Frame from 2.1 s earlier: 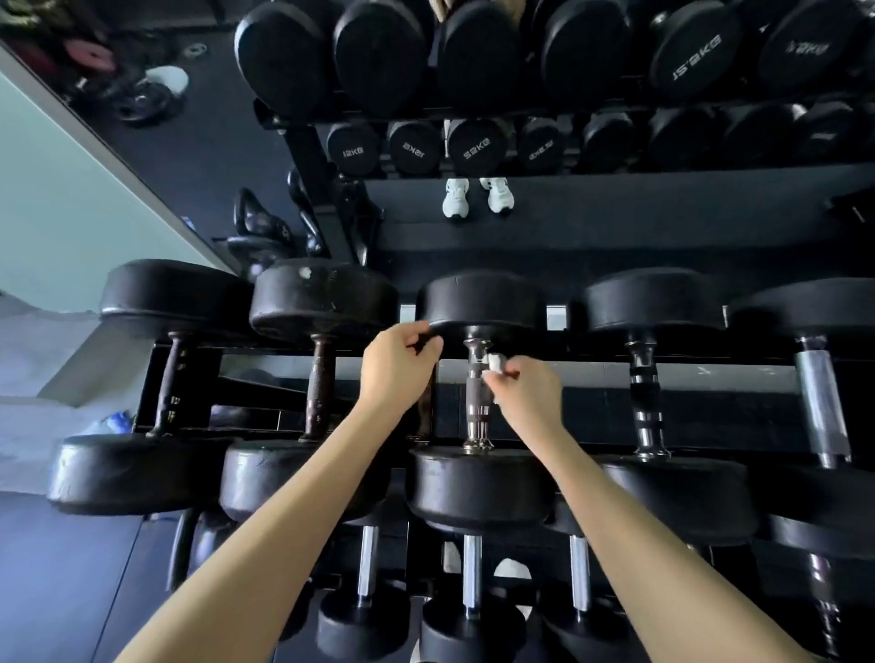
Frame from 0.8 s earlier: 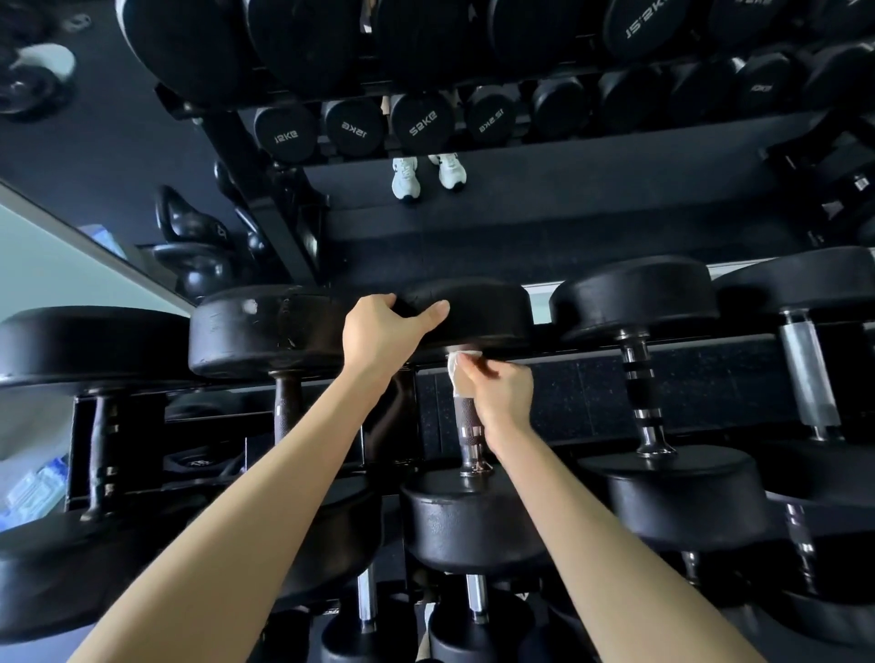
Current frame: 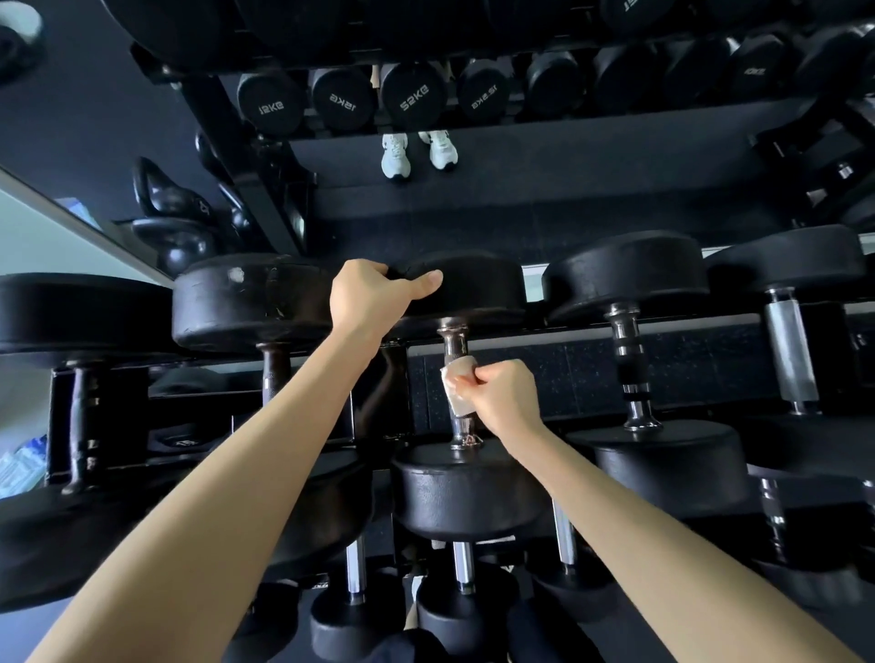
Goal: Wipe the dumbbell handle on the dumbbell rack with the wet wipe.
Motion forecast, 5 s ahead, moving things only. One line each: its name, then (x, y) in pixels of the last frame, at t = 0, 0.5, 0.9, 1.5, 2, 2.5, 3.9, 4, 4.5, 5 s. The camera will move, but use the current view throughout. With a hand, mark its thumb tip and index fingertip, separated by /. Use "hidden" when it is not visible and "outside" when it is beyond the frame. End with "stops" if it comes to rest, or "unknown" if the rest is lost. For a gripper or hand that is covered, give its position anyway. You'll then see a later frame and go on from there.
white wet wipe: (458, 383) (458, 427) (463, 422) (461, 396) (456, 362) (462, 384) (459, 349) (457, 349) (459, 354) (461, 409)
left hand: (440, 274)/(409, 293) (445, 272)/(405, 293) (442, 272)/(406, 291) (439, 269)/(410, 295) (441, 270)/(413, 294) (438, 271)/(403, 302) (454, 330)/(462, 350) (457, 330)/(462, 354) (457, 327)/(452, 343) (472, 390)/(461, 411)
right hand: (451, 372)/(486, 401) (472, 417)/(483, 420) (462, 424)/(461, 421) (446, 391)/(457, 398) (450, 348)/(451, 340) (454, 385)/(468, 405) (497, 403)/(499, 443) (497, 406)/(499, 444) (502, 411)/(492, 432) (505, 410)/(505, 446)

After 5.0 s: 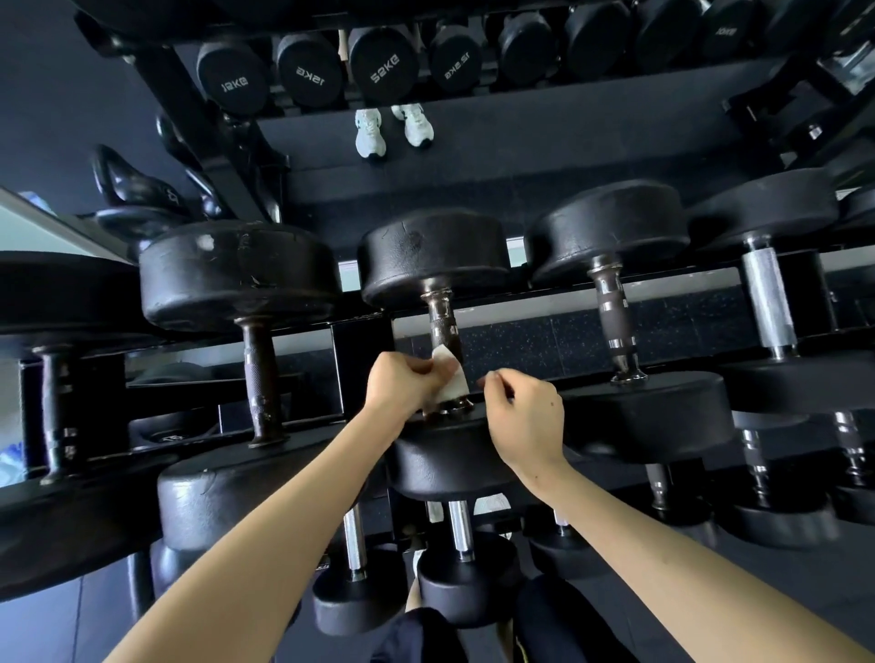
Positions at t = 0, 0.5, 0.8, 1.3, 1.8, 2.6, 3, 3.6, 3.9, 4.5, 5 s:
white wet wipe: (450, 375) (442, 392) (457, 393) (422, 320) (447, 358) (452, 362) (650, 347) (620, 300) (600, 300) (605, 288) (623, 345)
left hand: (460, 355)/(451, 377) (462, 390)/(444, 390) (462, 379)/(435, 389) (429, 306)/(427, 309) (464, 331)/(446, 339) (458, 342)/(460, 342) (645, 320)/(634, 319) (595, 234)/(560, 229) (635, 203)/(568, 179) (628, 205)/(583, 195) (633, 207)/(586, 233)
right hand: (494, 371)/(495, 406) (497, 371)/(489, 397) (498, 376)/(486, 396) (499, 371)/(482, 391) (498, 369)/(484, 393) (526, 348)/(512, 358) (655, 349)/(658, 355) (612, 290)/(621, 304) (602, 291)/(607, 312) (594, 283)/(603, 307) (610, 346)/(658, 350)

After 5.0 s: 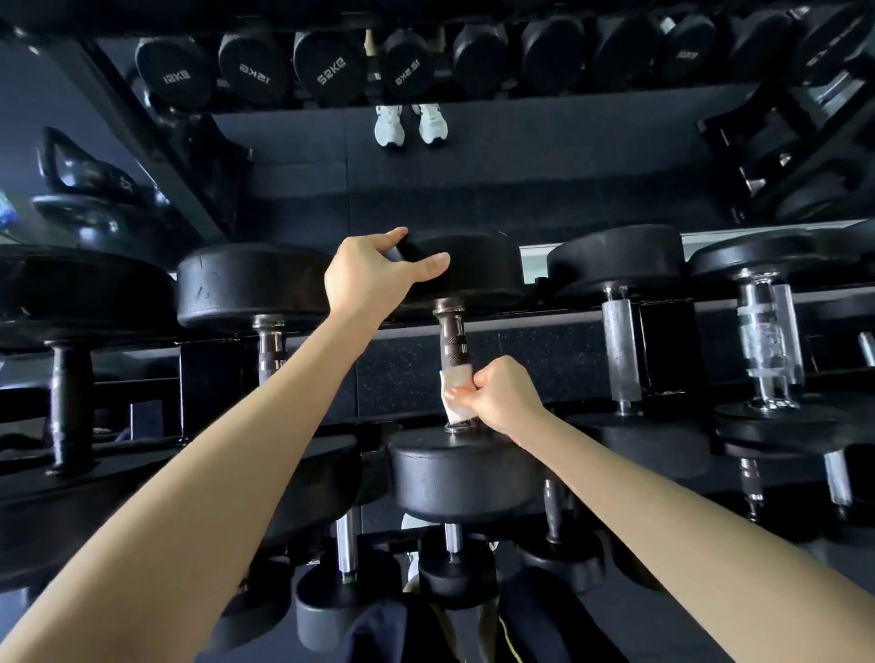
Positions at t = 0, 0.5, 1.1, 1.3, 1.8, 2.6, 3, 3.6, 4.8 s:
white wet wipe: (457, 391) (463, 407) (442, 332) (453, 330) (446, 323) (455, 384) (452, 365) (445, 333) (458, 343)
left hand: (448, 255)/(406, 278) (447, 257)/(416, 272) (447, 253)/(418, 242) (444, 251)/(407, 229) (448, 250)/(404, 225) (448, 254)/(423, 259) (447, 256)/(409, 258) (445, 252)/(403, 223) (453, 328)/(445, 338)
right hand: (450, 389)/(483, 401) (452, 410)/(456, 410) (443, 312)/(449, 329) (446, 312)/(454, 328) (440, 315)/(460, 325) (454, 385)/(446, 378) (436, 362)/(446, 355) (432, 311)/(446, 330) (481, 385)/(492, 428)

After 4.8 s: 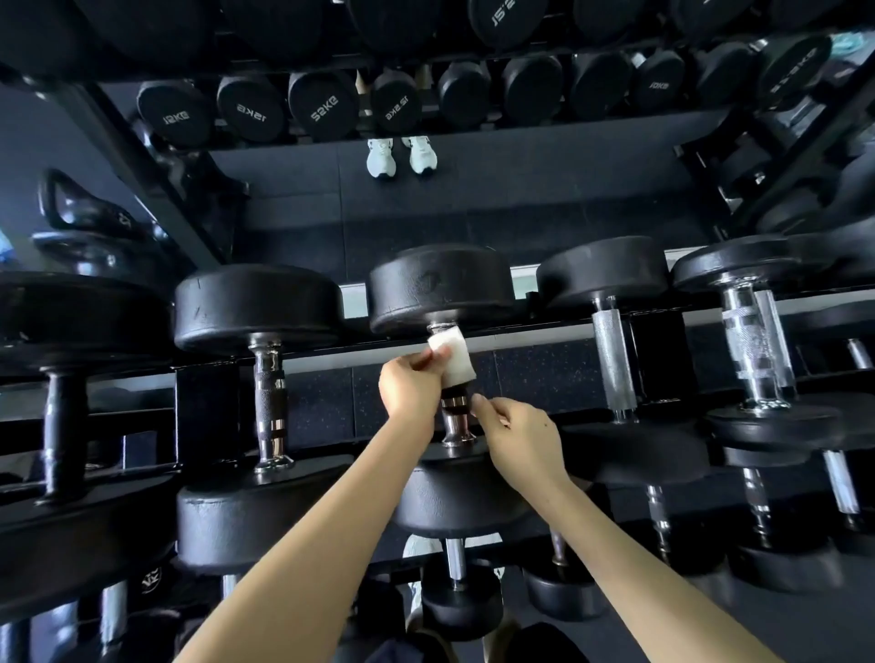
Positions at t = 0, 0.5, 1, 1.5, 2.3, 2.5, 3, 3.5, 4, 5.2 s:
white wet wipe: (453, 357) (437, 343) (445, 344) (446, 350) (451, 350) (451, 348) (450, 401) (449, 410) (456, 416) (714, 408)
left hand: (447, 342)/(440, 353) (432, 331)/(438, 350) (465, 347)/(440, 365) (430, 324)/(436, 345) (448, 328)/(445, 346) (445, 326)/(436, 335) (460, 385)/(435, 405) (452, 405)/(449, 404) (471, 403)/(445, 400) (679, 391)/(659, 383)
right hand: (476, 396)/(489, 438) (488, 403)/(483, 430) (488, 408)/(478, 429) (490, 410)/(479, 431) (494, 409)/(483, 430) (496, 408)/(484, 429) (506, 398)/(495, 420) (525, 396)/(511, 422) (523, 398)/(511, 426) (734, 411)/(726, 425)

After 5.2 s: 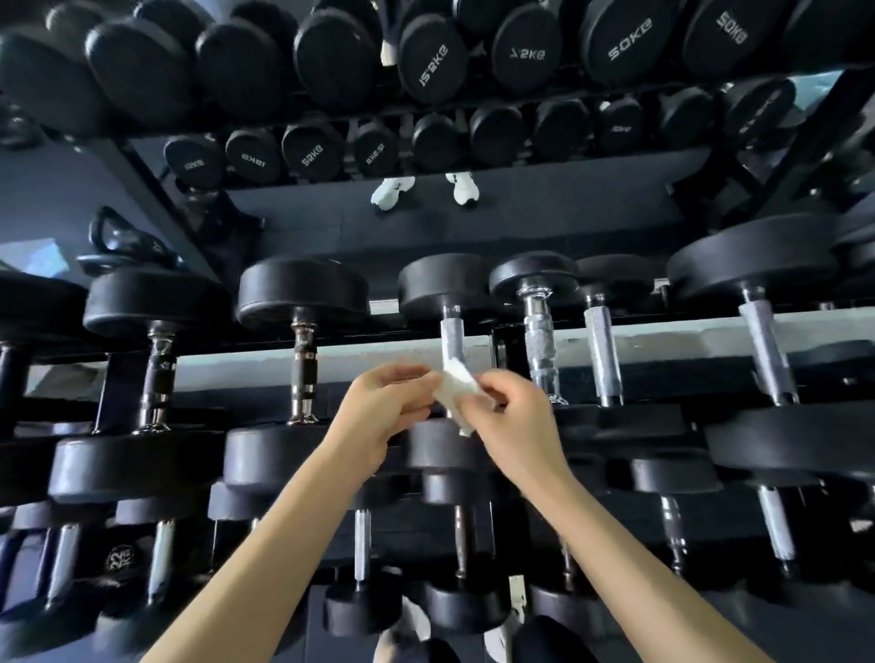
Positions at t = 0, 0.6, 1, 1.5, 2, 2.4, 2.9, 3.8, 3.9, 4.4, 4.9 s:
white wet wipe: (459, 392) (536, 339) (528, 334) (536, 352) (535, 353) (561, 339) (552, 344) (569, 346) (564, 352) (545, 348) (585, 352)
left hand: (436, 377)/(433, 373) (512, 260)/(509, 246) (539, 256)/(532, 248) stops
right hand: (453, 390)/(461, 405) (543, 330)/(548, 335) (541, 317)/(549, 332) (540, 339)/(553, 349) (538, 346)/(565, 368) (582, 330)/(572, 345) (553, 345)/(570, 373) (577, 346)/(567, 344) (567, 347)/(553, 332) (538, 340)/(565, 362) (589, 332)/(592, 362)

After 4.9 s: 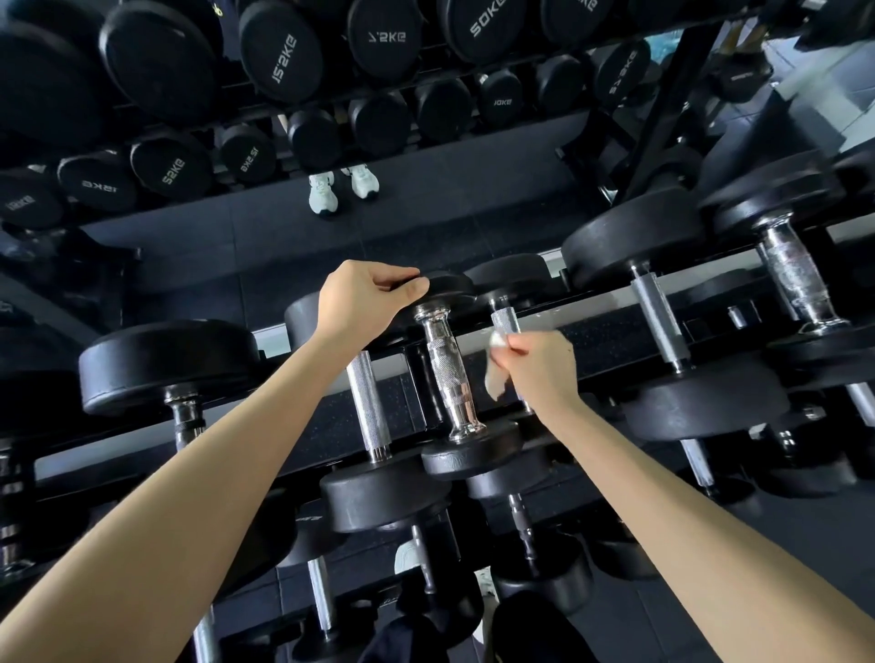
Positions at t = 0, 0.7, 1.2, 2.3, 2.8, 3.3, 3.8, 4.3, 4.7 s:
white wet wipe: (496, 365) (476, 381) (459, 342) (454, 332) (469, 396) (457, 400) (459, 320) (444, 331) (453, 342)
left hand: (424, 276)/(419, 267) (429, 275)/(422, 269) (446, 293)/(442, 270) (446, 274)/(434, 283) (459, 282)/(437, 281) (426, 310)/(426, 295) (426, 297)/(419, 279) (428, 290)/(423, 272) (428, 291)/(424, 269)
right hand: (496, 343)/(504, 375) (470, 368)/(478, 397) (448, 326)/(434, 334) (437, 317)/(435, 338) (454, 398)/(468, 414) (438, 402)/(464, 410) (457, 321)/(469, 326) (441, 310)/(440, 323) (444, 330)/(443, 330)

